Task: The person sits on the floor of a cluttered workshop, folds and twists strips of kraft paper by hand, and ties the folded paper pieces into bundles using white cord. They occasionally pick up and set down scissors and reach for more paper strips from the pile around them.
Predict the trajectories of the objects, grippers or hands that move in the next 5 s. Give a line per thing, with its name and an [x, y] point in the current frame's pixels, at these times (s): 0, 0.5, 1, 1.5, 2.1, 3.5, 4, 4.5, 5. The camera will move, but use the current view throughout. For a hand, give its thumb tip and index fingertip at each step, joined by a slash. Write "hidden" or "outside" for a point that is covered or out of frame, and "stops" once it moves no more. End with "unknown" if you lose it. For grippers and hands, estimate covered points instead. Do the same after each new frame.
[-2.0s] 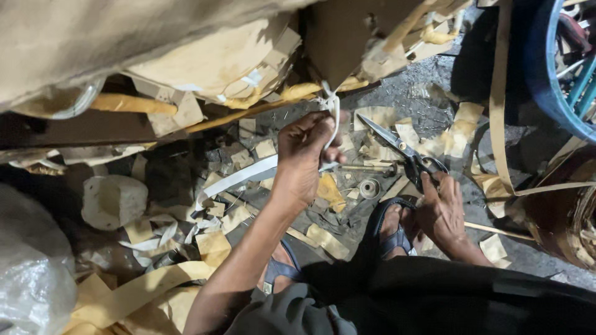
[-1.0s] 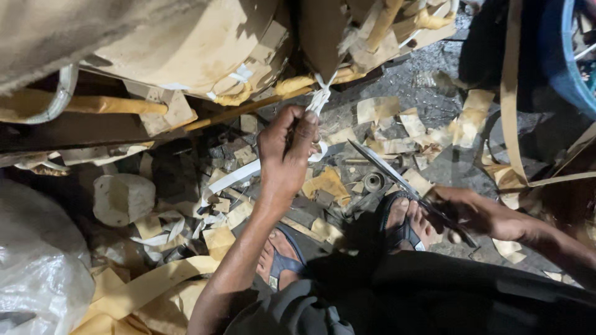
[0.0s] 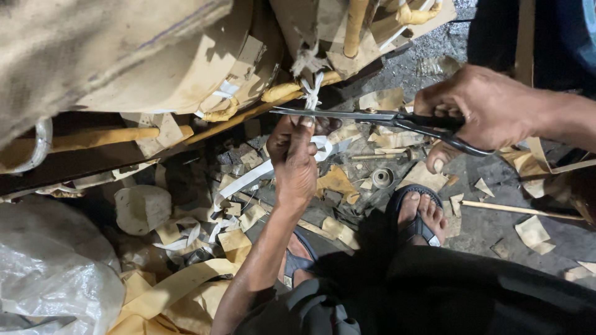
black-handled scissors: [396, 119] [373, 118] [384, 147] [453, 162] [446, 120] stops
long white cloth strip: [258, 172] [264, 171] [263, 171] [260, 182] [265, 177] [268, 166] [345, 109] [339, 109] [317, 125]
left hand: [308, 120]/[312, 124] [305, 125]/[308, 134] [321, 150]/[313, 141] [348, 109]/[307, 63] [343, 107]/[304, 82] [340, 71]/[317, 43] [337, 79]/[313, 53] [327, 67]/[324, 64] [304, 114]/[311, 120]
right hand: [429, 152]/[422, 121] [452, 126]/[401, 96] [431, 175]/[421, 151] [447, 194]/[442, 182] [412, 142]/[403, 131] [348, 52]/[339, 34] [349, 62]/[348, 50] [333, 59]/[331, 50] [313, 90]/[318, 80]

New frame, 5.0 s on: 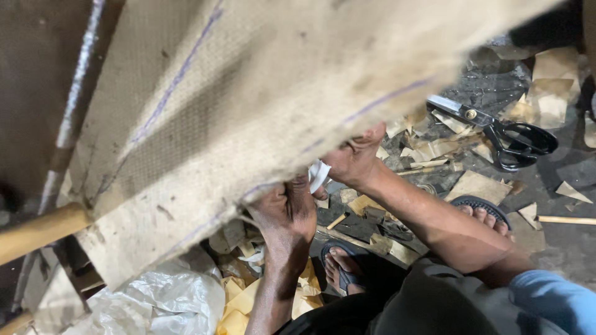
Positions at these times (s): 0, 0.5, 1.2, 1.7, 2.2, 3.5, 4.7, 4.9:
long white cloth strip: [319, 174] [333, 164] [317, 204] [317, 188] [316, 195] [320, 202] [380, 224] [383, 215]
left hand: [302, 170]/[314, 169] [313, 160]/[320, 157] [301, 185]/[288, 169] [289, 152]/[269, 140] [290, 153]/[274, 139] [375, 229]/[379, 231] [306, 138]/[303, 141] [306, 138]/[306, 149]
right hand: [313, 139]/[317, 128] [330, 123]/[341, 112] [346, 109]/[356, 94] [350, 95]/[353, 95] [357, 94]/[342, 94] [367, 202]/[368, 203] [332, 113]/[321, 98] [320, 121]/[310, 108]

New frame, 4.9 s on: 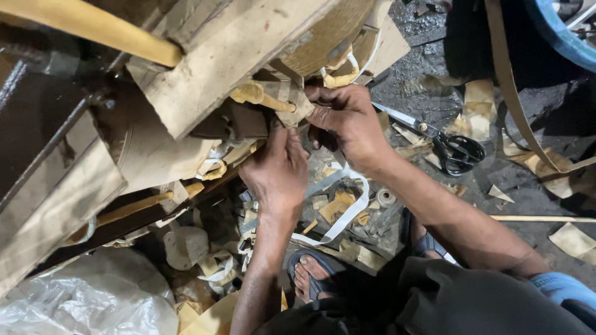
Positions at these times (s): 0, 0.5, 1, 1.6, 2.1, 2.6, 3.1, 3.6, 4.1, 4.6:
long white cloth strip: [359, 200] [325, 135] [320, 192] [329, 165] [322, 118] [316, 121] [325, 91] [339, 108] [325, 102] [355, 83]
left hand: [292, 129]/[292, 140] [316, 149]/[307, 129] [287, 137]/[260, 110] [279, 126]/[269, 109] [305, 137]/[304, 128] [310, 142]/[311, 139] [342, 138]/[336, 128] [344, 133]/[337, 128] [322, 127]/[308, 110] [333, 113]/[325, 117]
right hand: [307, 113]/[298, 102] [331, 140]/[340, 122] [309, 97]/[304, 85] [326, 116]/[324, 97] [330, 125]/[336, 113] [369, 138]/[339, 127] [404, 97]/[351, 95] [390, 88]/[349, 80] [344, 83]/[339, 85] [413, 14]/[388, 25]

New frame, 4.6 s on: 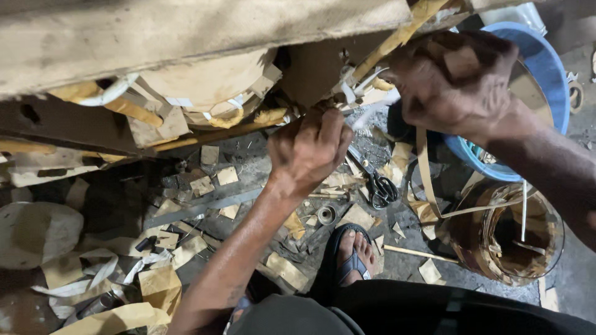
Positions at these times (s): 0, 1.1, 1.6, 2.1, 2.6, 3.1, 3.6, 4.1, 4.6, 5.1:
long white cloth strip: [368, 104] [346, 108] [342, 109] [334, 116] [333, 117] [333, 120] [346, 115] [338, 133] [352, 160] [337, 124]
left hand: [340, 120]/[331, 121] [340, 143]/[338, 138] [337, 125]/[332, 97] [325, 132]/[323, 123] [325, 132]/[324, 114] [320, 133]/[327, 119] [295, 124]/[287, 138] [306, 128]/[297, 128] [352, 147]/[348, 140] [339, 139]/[338, 128]
right hand: [425, 76]/[409, 74] [349, 120]/[351, 112] [340, 128]/[347, 123] [337, 132]/[350, 121] [327, 125]/[336, 118] [343, 131]/[340, 128] [369, 109]/[375, 114] [356, 157]/[360, 149] [386, 225]/[390, 204] [376, 213]/[381, 192]

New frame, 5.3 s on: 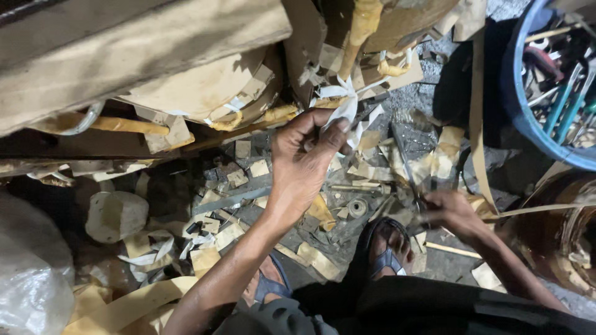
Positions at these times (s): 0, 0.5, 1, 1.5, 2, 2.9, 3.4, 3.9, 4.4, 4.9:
black-handled scissors: [415, 191] [442, 185] [459, 140] [451, 137] [435, 207] [412, 197] [399, 192] stops
long white cloth strip: [345, 112] [345, 111] [347, 105] [350, 137] [336, 180] [276, 235] [262, 118] [225, 130] [233, 170] [228, 158]
left hand: [346, 127]/[350, 122] [345, 120]/[348, 127] [354, 112]/[358, 120] [337, 124]/[334, 127] [295, 220]/[297, 215] [234, 250]/[248, 233] [233, 149]/[206, 116] [230, 142]/[197, 113] [213, 148]/[193, 130] [212, 138]/[189, 110]
right hand: [424, 216]/[423, 209] [464, 223]/[453, 200] [484, 173]/[484, 153] [471, 181]/[465, 136] [430, 234]/[438, 223] [312, 241]/[293, 209] [272, 125]/[273, 136] [227, 128]/[232, 139] [211, 129]/[221, 136] [214, 126]/[212, 121]

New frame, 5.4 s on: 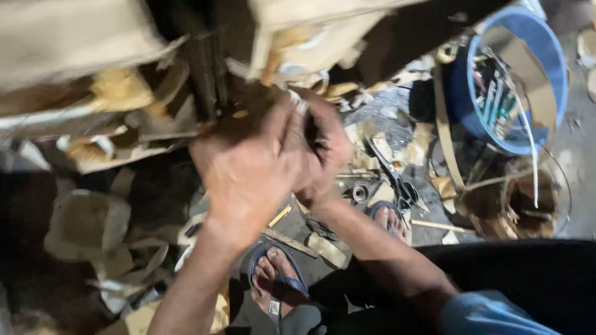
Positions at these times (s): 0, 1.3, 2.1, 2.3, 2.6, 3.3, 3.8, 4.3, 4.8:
long white cloth strip: [296, 100] [266, 98] [266, 103] [269, 113] [272, 108] [268, 105] [288, 100] [275, 85] [283, 97]
left hand: [304, 117]/[292, 102] [253, 111]/[250, 76] [246, 107]/[239, 104] [262, 127]/[261, 133] [267, 124]/[261, 130] [259, 141]/[266, 138] [291, 127]/[293, 118] [277, 124]/[266, 113] [269, 124]/[264, 113]
right hand: [295, 111]/[300, 106] [283, 117]/[271, 78] [292, 120]/[289, 93] [283, 123]/[277, 112] [288, 130]/[282, 126] [321, 132]/[315, 134] [332, 99]/[307, 84] [296, 85]/[290, 75] [305, 82]/[302, 83]

